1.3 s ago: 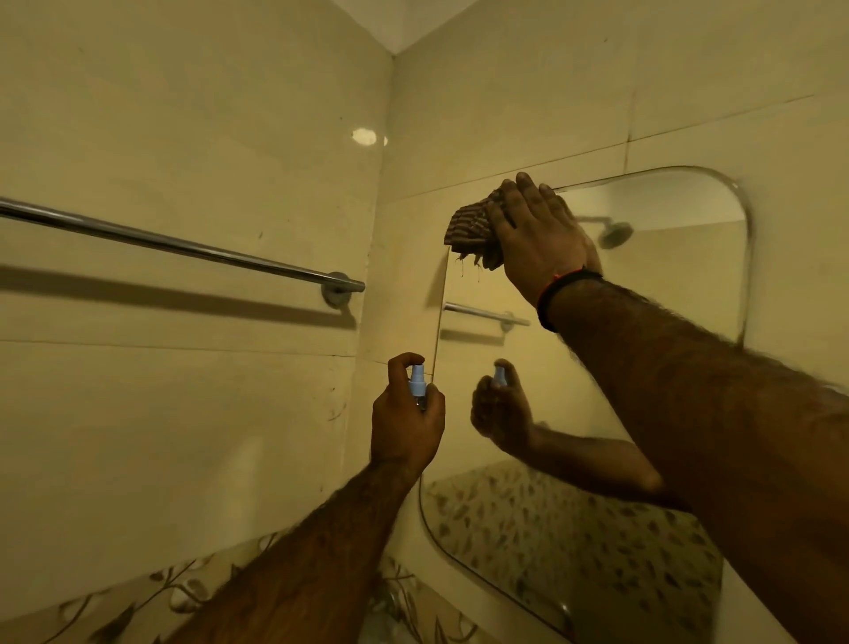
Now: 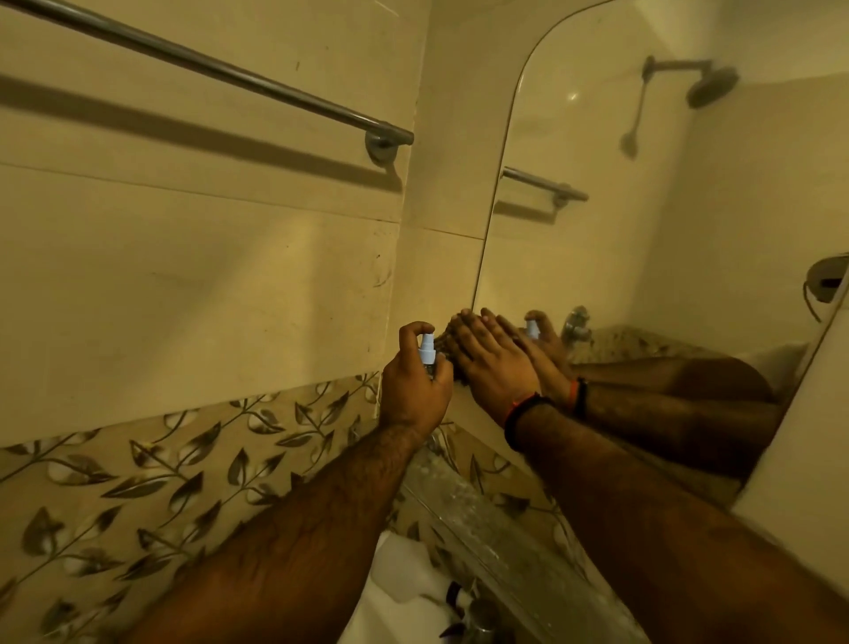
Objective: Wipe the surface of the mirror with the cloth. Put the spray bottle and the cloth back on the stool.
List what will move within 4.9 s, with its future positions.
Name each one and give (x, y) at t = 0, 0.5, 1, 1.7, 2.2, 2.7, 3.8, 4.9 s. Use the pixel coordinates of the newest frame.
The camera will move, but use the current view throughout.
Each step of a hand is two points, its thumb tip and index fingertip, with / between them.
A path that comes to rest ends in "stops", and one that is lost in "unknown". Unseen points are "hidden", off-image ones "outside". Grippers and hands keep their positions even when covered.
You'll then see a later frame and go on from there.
small spray bottle with blue top: (427, 357) (434, 384) (467, 399) (638, 448) outside outside outside outside
brown striped cloth: (452, 348) (465, 434) (509, 481) (690, 525) outside hidden outside outside
left hand: (442, 355)/(428, 329) (447, 382)/(436, 356) (481, 398)/(471, 369) (658, 451)/(646, 410) outside outside outside outside
right hand: (463, 364)/(449, 323) (475, 426)/(455, 385) (524, 476)/(501, 433) (732, 541)/(697, 477) outside unknown

